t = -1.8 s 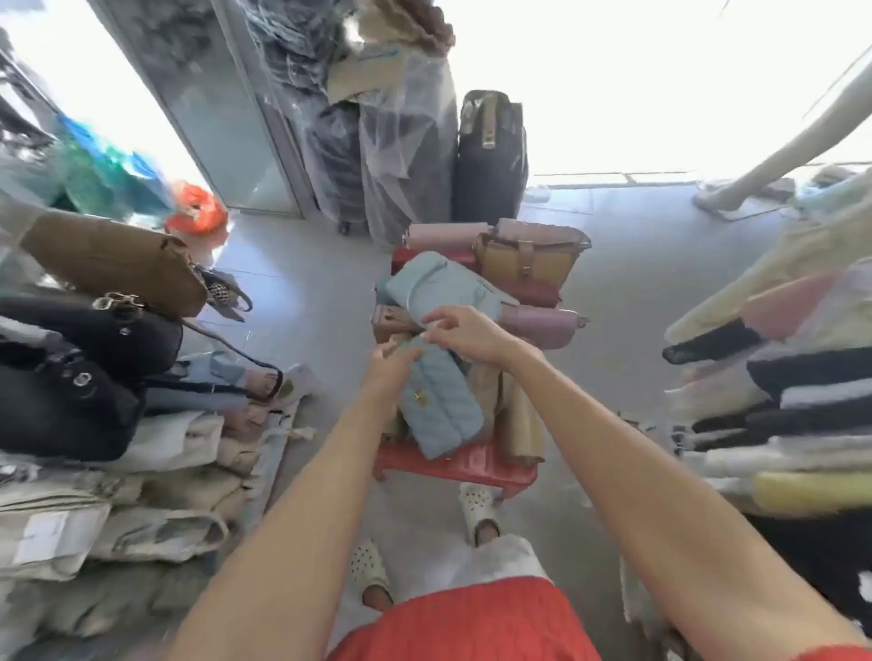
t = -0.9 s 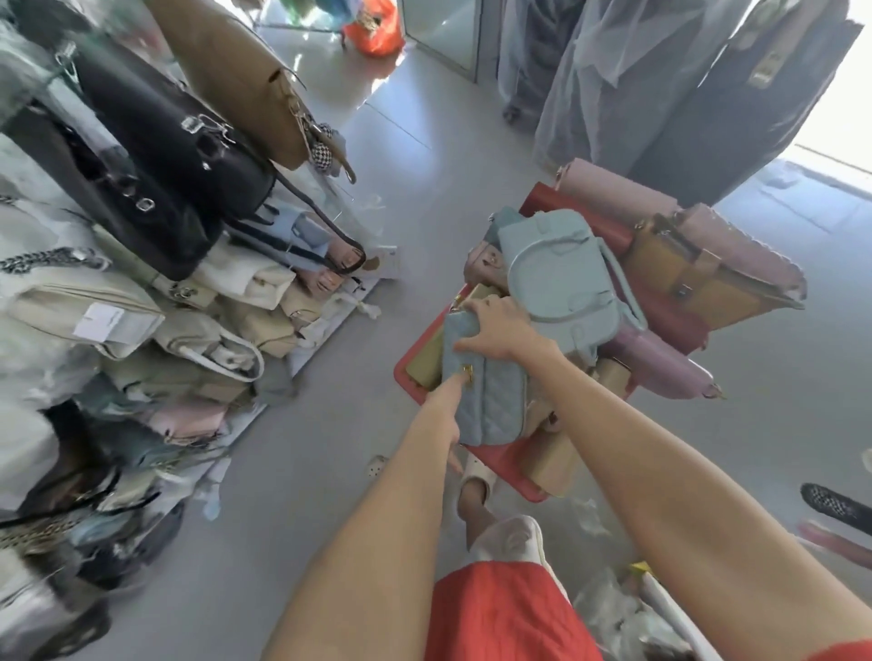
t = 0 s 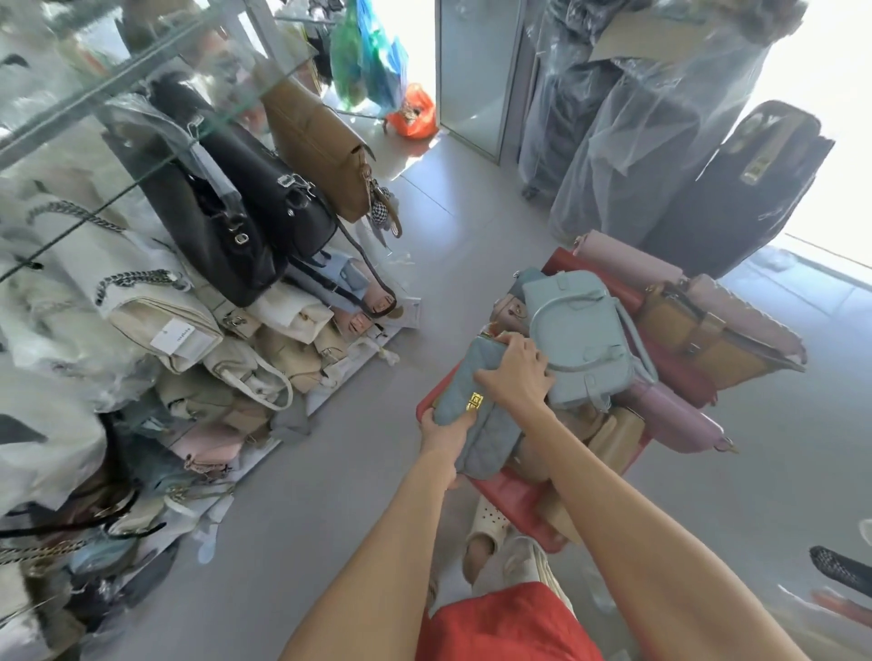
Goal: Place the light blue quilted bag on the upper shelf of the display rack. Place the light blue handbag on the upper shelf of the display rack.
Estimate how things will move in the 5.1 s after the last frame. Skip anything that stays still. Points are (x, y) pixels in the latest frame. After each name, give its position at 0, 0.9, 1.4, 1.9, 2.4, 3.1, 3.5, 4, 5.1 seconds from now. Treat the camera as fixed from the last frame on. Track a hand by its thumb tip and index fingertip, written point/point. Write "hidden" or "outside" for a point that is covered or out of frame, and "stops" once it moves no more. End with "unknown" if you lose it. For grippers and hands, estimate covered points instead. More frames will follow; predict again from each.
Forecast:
light blue quilted bag: (480, 406) (170, 294) (138, 151) outside outside (175, 18) stops
left hand: (476, 409)/(444, 411) (143, 303)/(79, 262) (107, 184)/(30, 114) (136, 65)/outside (157, 70)/outside (179, 97)/(82, 6) (285, 211)/(242, 151) (444, 347)/(445, 310) (581, 311)/(578, 268)
right hand: (480, 376)/(500, 343) (198, 279)/(268, 235) (180, 141)/(242, 83) outside (213, 22)/outside (233, 48)/outside (308, 196)/(332, 138) (466, 353)/(508, 319) (592, 344)/(615, 378)

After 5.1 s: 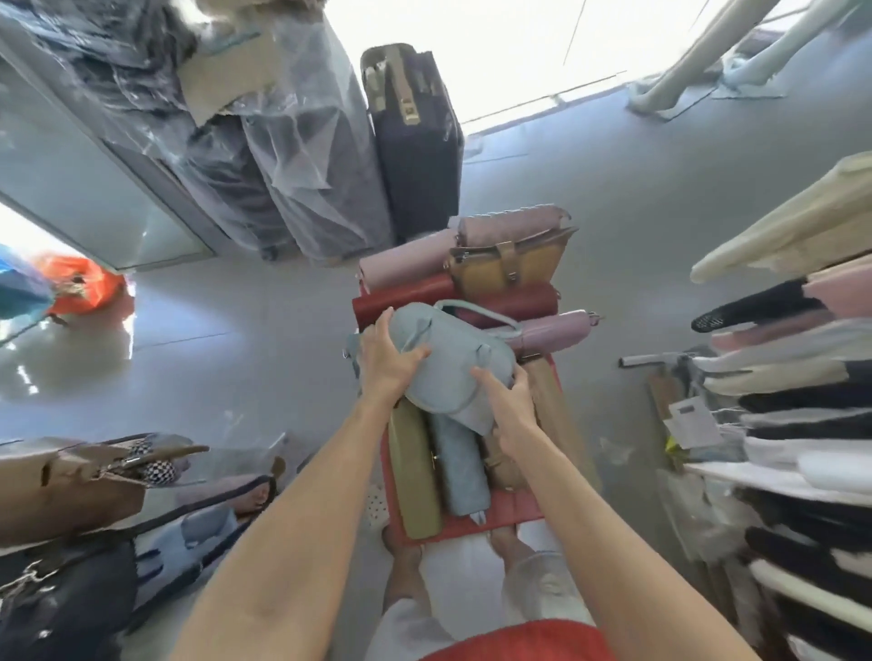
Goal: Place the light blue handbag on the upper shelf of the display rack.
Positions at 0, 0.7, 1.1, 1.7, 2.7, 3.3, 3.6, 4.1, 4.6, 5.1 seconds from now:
light blue handbag with handles: (450, 361) (444, 345) (347, 386) outside hidden outside hidden outside stops
left hand: (431, 348)/(389, 314) (422, 332)/(368, 305) (311, 395)/(243, 403) outside unknown
right hand: (467, 366)/(502, 361) (461, 354)/(503, 331) (376, 379)/(402, 319) outside/(66, 588) unknown

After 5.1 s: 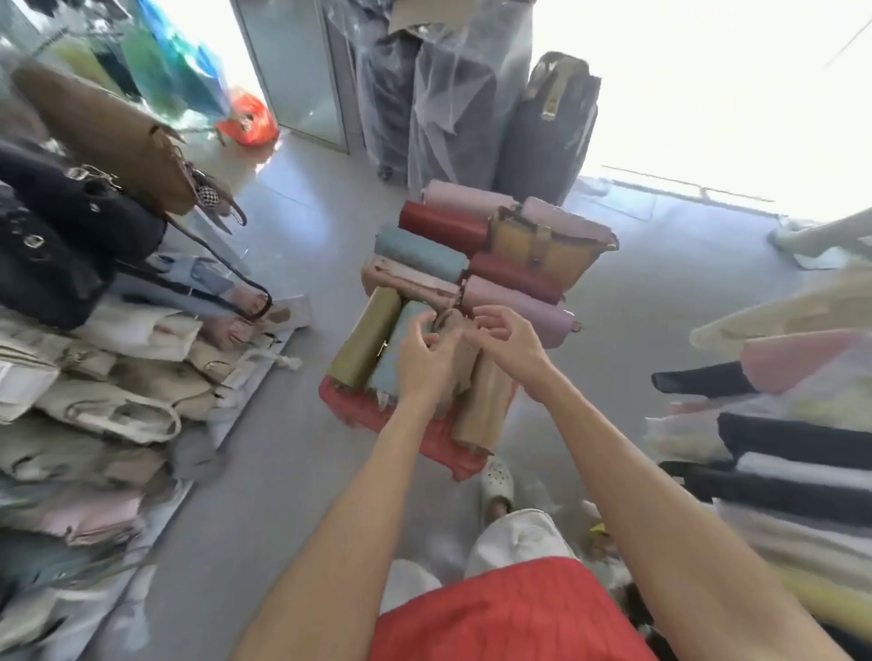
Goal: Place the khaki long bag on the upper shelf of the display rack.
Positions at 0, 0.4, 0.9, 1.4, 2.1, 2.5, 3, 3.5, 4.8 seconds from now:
khaki long bag: (486, 398) (486, 398) (492, 380) (493, 379) (438, 357) (253, 376) outside outside outside
left hand: (460, 332)/(439, 317) (473, 387)/(453, 389) (489, 411)/(464, 428) (476, 415)/(456, 419) (399, 387)/(369, 391) (183, 433)/(139, 428) outside outside outside
right hand: (460, 332)/(472, 314) (502, 349)/(506, 319) (500, 355)/(508, 328) (503, 348)/(514, 328) (461, 303)/(479, 279) (285, 333)/(305, 274) outside outside outside

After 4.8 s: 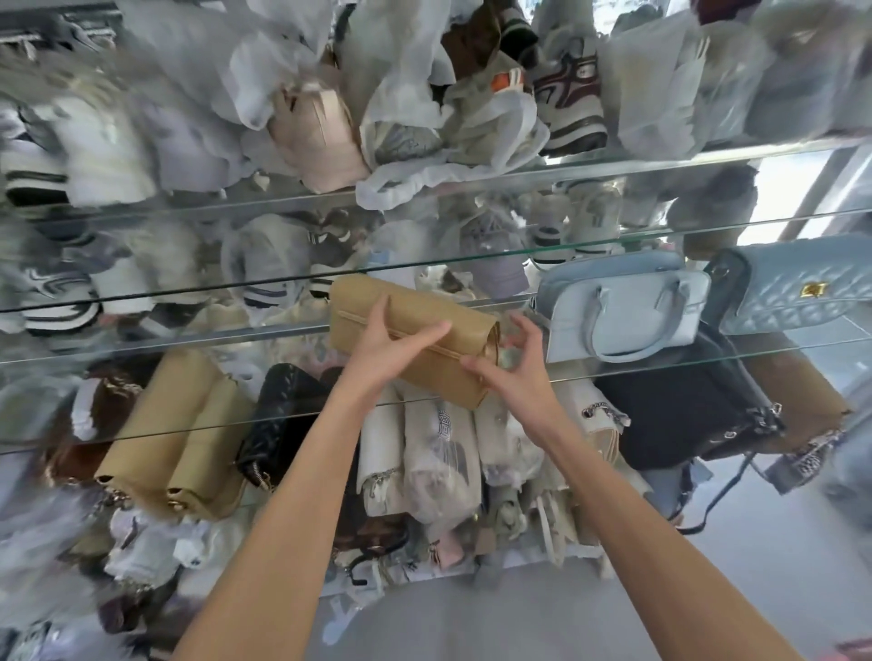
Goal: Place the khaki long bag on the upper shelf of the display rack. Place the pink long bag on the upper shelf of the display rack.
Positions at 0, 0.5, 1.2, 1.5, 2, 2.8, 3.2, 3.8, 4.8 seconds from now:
khaki long bag: (413, 339) (413, 328) (418, 340) (402, 331) (437, 327) (419, 318) stops
left hand: (451, 325)/(388, 291) (460, 365)/(398, 304) (346, 371)/(381, 311) (368, 377)/(331, 302) (398, 357)/(343, 296) (559, 427)/(554, 363) (840, 596)/outside outside outside
right hand: (461, 359)/(501, 316) (412, 406)/(435, 348) (441, 354)/(497, 299) (443, 352)/(488, 306) (478, 351)/(524, 303) (595, 424)/(659, 374) (869, 580)/outside outside outside

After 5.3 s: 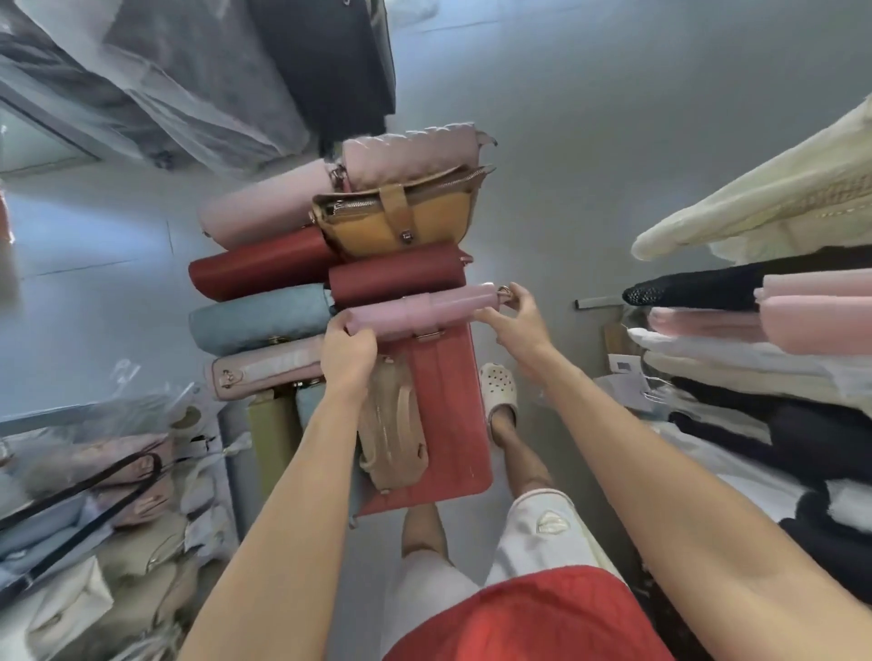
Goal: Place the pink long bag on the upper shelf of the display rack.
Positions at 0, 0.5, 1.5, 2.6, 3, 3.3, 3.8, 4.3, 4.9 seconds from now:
pink long bag with buckle: (420, 315) (423, 317) (437, 222) outside outside outside outside outside outside
left hand: (368, 334)/(349, 317) (377, 322)/(363, 332) (252, 225)/(262, 228) unknown
right hand: (477, 310)/(509, 283) (491, 296)/(495, 295) (507, 268)/(574, 234) outside unknown

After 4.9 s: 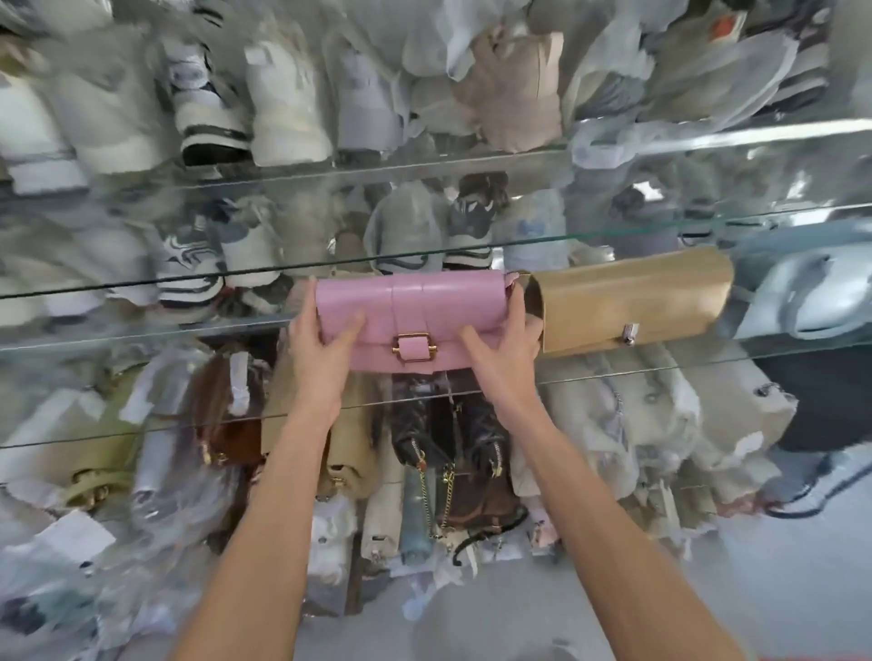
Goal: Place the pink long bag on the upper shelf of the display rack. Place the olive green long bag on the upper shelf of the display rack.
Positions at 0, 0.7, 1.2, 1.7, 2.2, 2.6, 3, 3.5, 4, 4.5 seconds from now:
pink long bag with buckle: (411, 320) (443, 321) (398, 318) (398, 318) hidden hidden hidden hidden hidden hidden
left hand: (368, 313)/(317, 277) (360, 336)/(307, 288) (508, 369)/(491, 321) outside outside outside outside outside outside outside
right hand: (457, 328)/(513, 285) (464, 330)/(498, 299) (601, 347)/(634, 318) outside outside outside outside outside outside outside

